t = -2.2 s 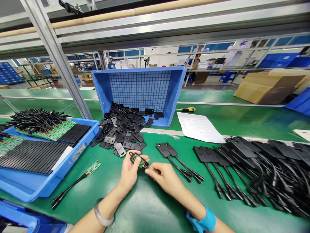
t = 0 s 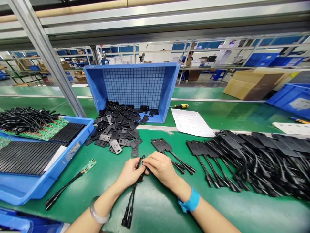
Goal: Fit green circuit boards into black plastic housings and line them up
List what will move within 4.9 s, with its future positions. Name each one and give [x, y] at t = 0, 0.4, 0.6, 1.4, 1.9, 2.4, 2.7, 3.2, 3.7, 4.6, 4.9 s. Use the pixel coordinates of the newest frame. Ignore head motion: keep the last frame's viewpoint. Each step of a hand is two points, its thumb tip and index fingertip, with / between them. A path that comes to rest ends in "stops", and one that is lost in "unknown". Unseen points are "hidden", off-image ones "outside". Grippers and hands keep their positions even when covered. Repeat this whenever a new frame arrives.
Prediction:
green circuit board with cables in black housing base: [140, 166] [141, 167] [140, 167] [139, 159] [136, 156] [141, 157] [141, 157] [141, 161] [144, 163] [153, 147] [153, 147]
black plastic housing cover: hidden hidden hidden [137, 150] [157, 147] [148, 155] [146, 157] [143, 158] [144, 163] [153, 147] [153, 147]
left hand: [147, 167]/[147, 169] [147, 169]/[148, 170] [146, 163]/[146, 163] [149, 167]/[146, 158] [146, 163]/[142, 152] [151, 170]/[147, 158] [153, 173]/[149, 157] [153, 171]/[149, 157] [151, 169]/[151, 160] [101, 171]/[111, 162] [71, 180]/[77, 175]
right hand: [144, 162]/[142, 163] [144, 161]/[144, 165] [148, 152]/[148, 155] [132, 143]/[140, 139] [149, 149]/[145, 142] [150, 149]/[149, 152] [147, 154]/[147, 154] [146, 155]/[149, 153] [148, 151]/[148, 161] [150, 159]/[147, 154] [139, 174]/[134, 170]

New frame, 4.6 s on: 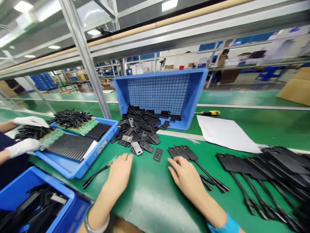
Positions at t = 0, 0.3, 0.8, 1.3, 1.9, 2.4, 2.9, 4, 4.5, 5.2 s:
green circuit board with two black cables: [112, 161] [114, 160] [166, 157] [164, 157] [162, 157] [162, 154] [162, 155] [157, 161] stops
black plastic housing base: hidden hidden hidden hidden [122, 124] [154, 154] [155, 154] [157, 160] stops
left hand: [124, 167]/[132, 161] [100, 170]/[104, 166] [142, 149]/[147, 142] [147, 149]/[150, 141] [125, 127]/[123, 123] [161, 157]/[160, 151] [162, 159]/[159, 148] [162, 155]/[159, 151] [161, 156]/[158, 152] [162, 158]/[160, 155]
right hand: [171, 165]/[168, 160] [159, 177]/[153, 172] [166, 162]/[164, 163] [167, 161]/[165, 162] [166, 163]/[163, 159] [170, 160]/[170, 158] [170, 160]/[171, 159] [162, 169]/[167, 177] [162, 167]/[167, 176] [158, 169]/[168, 178]

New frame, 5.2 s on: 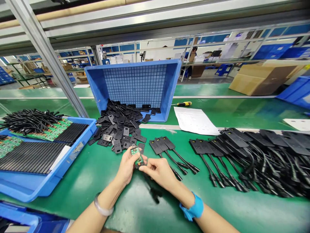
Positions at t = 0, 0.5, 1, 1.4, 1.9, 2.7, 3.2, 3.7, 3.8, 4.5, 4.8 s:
green circuit board with two black cables: [137, 157] [143, 162] [143, 164] [144, 163] [145, 164] [140, 154] [140, 154] [143, 157] [143, 157] [147, 160] [145, 151]
black plastic housing base: [138, 159] [142, 162] [143, 163] [142, 163] [144, 164] [140, 155] [140, 155] [143, 158] [143, 158] [147, 160] [145, 151]
black plastic housing cover: hidden hidden hidden hidden hidden hidden [147, 138] [147, 156] [146, 156] [148, 160] [145, 151]
left hand: [143, 153]/[141, 151] [148, 163]/[148, 164] [147, 165]/[149, 166] [147, 166]/[149, 167] [147, 167]/[150, 167] [148, 157]/[146, 151] [150, 160]/[147, 152] [156, 171]/[152, 154] [156, 170]/[152, 154] [153, 166]/[151, 155] [148, 168]/[148, 147]
right hand: [140, 165]/[149, 173] [149, 158]/[146, 159] [148, 159]/[145, 161] [148, 160]/[146, 161] [148, 160]/[147, 163] [146, 131]/[148, 130] [148, 136]/[148, 133] [150, 151]/[150, 147] [149, 152]/[150, 148] [149, 149]/[148, 155] [146, 160]/[145, 145]

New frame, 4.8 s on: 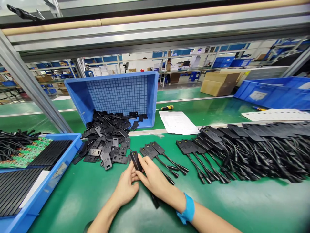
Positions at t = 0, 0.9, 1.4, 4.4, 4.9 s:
green circuit board with cables in black housing base: [146, 153] [141, 160] [153, 151] hidden hidden
green circuit board with two black cables: [136, 162] [137, 168] [149, 152] hidden hidden
black plastic housing cover: [146, 153] [141, 160] hidden hidden hidden
black plastic housing cover: [136, 161] [137, 168] hidden hidden hidden
left hand: [141, 180]/[139, 156] [129, 169]/[133, 157] [128, 164]/[125, 148] unknown
right hand: [139, 171]/[136, 155] [134, 176]/[141, 154] [151, 158]/[157, 147] unknown

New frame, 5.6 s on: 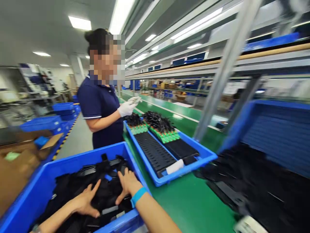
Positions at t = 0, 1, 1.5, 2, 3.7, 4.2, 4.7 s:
handful of black plastic housings: [109, 193] [109, 193] [109, 193] [105, 194] [104, 194] [98, 190] [92, 181]
left hand: [92, 220]/[97, 182] [96, 228]/[99, 181] [96, 229]/[101, 180] [94, 228]/[101, 181] [93, 223]/[102, 187] [92, 204]/[98, 178] [81, 186]/[93, 170]
right hand: [118, 208]/[118, 170] [123, 209]/[114, 179] [121, 204]/[107, 180] [125, 195]/[108, 181] [117, 195]/[111, 192] [115, 189]/[100, 178] [105, 181]/[92, 165]

